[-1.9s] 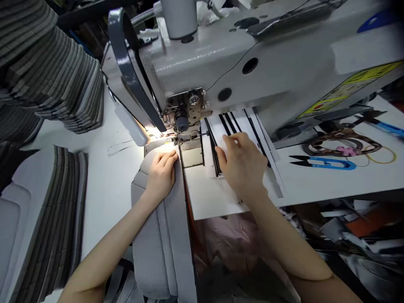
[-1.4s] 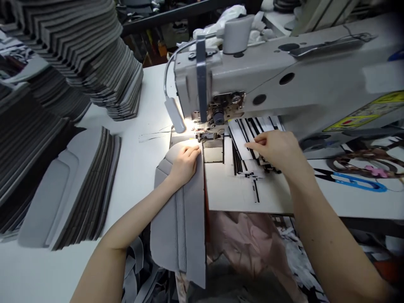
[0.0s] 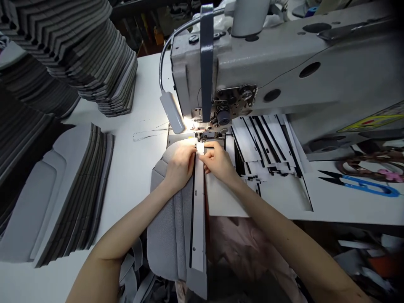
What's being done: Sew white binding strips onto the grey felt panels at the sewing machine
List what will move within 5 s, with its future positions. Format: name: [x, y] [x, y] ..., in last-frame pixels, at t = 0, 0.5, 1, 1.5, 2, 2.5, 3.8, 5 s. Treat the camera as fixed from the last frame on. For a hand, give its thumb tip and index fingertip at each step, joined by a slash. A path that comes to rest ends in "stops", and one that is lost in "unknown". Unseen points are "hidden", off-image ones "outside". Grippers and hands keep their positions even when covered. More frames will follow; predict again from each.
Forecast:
small grey felt panel with black back: [172, 217] [173, 215] [176, 216] [177, 217] [179, 206] [176, 193] [172, 170] [170, 150]
white binding strip with black edge: [198, 206] [199, 208] [202, 208] [203, 208] [204, 195] [205, 192] [200, 179] [201, 156]
left hand: [192, 154]/[197, 153] [196, 161]/[203, 152] [195, 161]/[203, 154] [196, 163]/[204, 158] [197, 154]/[204, 151] [200, 183]/[210, 169] [198, 161]/[207, 151] [198, 157]/[207, 151]
right hand: [200, 157]/[200, 147] [204, 160]/[201, 147] [203, 158]/[198, 150] [207, 184]/[201, 173] [214, 223]/[214, 191] [216, 240]/[213, 207] [203, 222]/[202, 188] [205, 189]/[201, 168]

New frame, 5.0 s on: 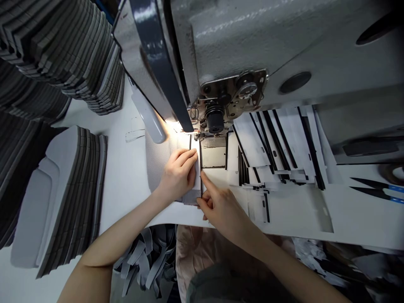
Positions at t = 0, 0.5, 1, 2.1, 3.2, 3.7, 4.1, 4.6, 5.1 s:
small grey felt panel with black back: [161, 156] [161, 152] [160, 151] [171, 129] [173, 129] [143, 121] hidden [125, 246] [128, 258]
white binding strip with black edge: [196, 160] [196, 152] [196, 146] [196, 138] hidden [151, 106] outside hidden hidden
orange fabric strip: hidden hidden hidden hidden hidden hidden hidden [137, 198] [182, 169]
large grey felt panel: hidden hidden hidden hidden hidden outside outside outside [183, 246]
left hand: [192, 164]/[203, 156] [194, 160]/[202, 155] [192, 158]/[199, 161] [190, 146]/[194, 148] [184, 143]/[190, 142] [164, 148]/[167, 142] unknown
right hand: [202, 198]/[199, 173] [203, 182]/[200, 168] [211, 179]/[199, 175] [210, 158]/[196, 145] [206, 160]/[199, 155] [212, 176]/[204, 160] unknown

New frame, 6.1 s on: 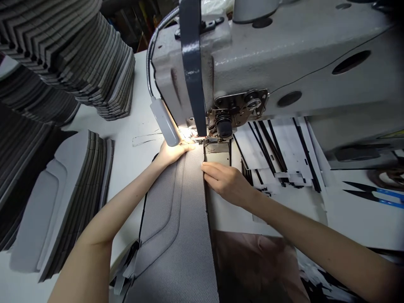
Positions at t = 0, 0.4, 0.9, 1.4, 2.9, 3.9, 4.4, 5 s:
large grey felt panel: [177, 231] [176, 231] [171, 234] [172, 234] [171, 233] [168, 215] [170, 203] [171, 193]
white binding strip with black edge: hidden hidden hidden [252, 148] [205, 229] [202, 199] [201, 188] [203, 174]
left hand: [196, 147]/[193, 144] [193, 146]/[193, 145] [192, 165]/[203, 161] [191, 164]/[203, 160] [203, 169]/[205, 170] [202, 160]/[204, 162] stops
right hand: [209, 171]/[207, 179] [207, 173]/[206, 181] [208, 173]/[206, 179] [271, 147]/[269, 160] [209, 232]/[206, 192] [207, 201]/[204, 174] [206, 210]/[206, 181] [210, 192]/[204, 167]

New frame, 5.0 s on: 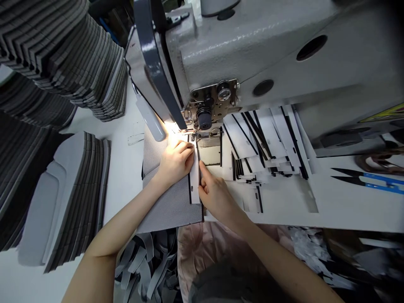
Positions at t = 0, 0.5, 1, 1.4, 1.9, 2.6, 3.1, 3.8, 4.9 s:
large grey felt panel: [167, 189] [161, 169] [156, 163] [156, 162] [158, 161] [158, 159] [158, 160] [157, 155] [153, 148]
white binding strip with black edge: [194, 168] [194, 164] [193, 152] [193, 149] [193, 151] [194, 149] [194, 153] [193, 147] [193, 142]
left hand: [192, 152]/[195, 155] [192, 150]/[194, 154] [192, 158]/[197, 156] [194, 167]/[198, 164] [193, 169]/[197, 166] [195, 171]/[198, 163] [196, 169]/[195, 169] [193, 159]/[193, 161] [185, 153]/[193, 150]
right hand: [202, 185]/[197, 162] [202, 171]/[202, 144] [201, 164]/[204, 140] [198, 178]/[205, 148] [196, 180]/[204, 151] [200, 177]/[201, 154] [209, 182]/[207, 194] [205, 180]/[195, 176] [204, 157]/[194, 147]

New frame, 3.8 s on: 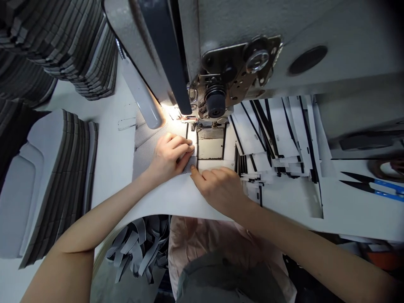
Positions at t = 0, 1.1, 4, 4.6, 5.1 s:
large grey felt panel: [149, 145] [144, 136] hidden hidden hidden
small grey felt panel with black back: [27, 181] [27, 181] [27, 181] [27, 181] [54, 170]
left hand: [192, 151]/[191, 154] [183, 143]/[192, 141] outside [202, 227]/[212, 219] [29, 202]/[18, 190]
right hand: [203, 175]/[193, 170] [204, 149]/[193, 137] unknown

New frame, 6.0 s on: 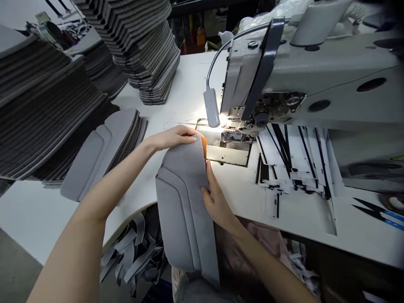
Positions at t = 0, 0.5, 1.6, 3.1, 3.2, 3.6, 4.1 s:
small grey felt panel with black back: [186, 206] [196, 195] [209, 175] [197, 201] [197, 201] [196, 196] [205, 188]
orange fabric strip: [205, 150] [213, 200] [221, 213] [220, 204] stops
white binding strip with black edge: hidden hidden hidden hidden [321, 218] [216, 204] [213, 199]
left hand: [199, 141]/[203, 145] [213, 146]/[208, 143] [223, 140]/[216, 134] [216, 153]/[226, 149] [216, 152]/[225, 150] [218, 152]/[224, 153] [216, 155]/[226, 155]
right hand: [203, 185]/[207, 158] [207, 184]/[206, 163] [218, 176]/[217, 158] unknown

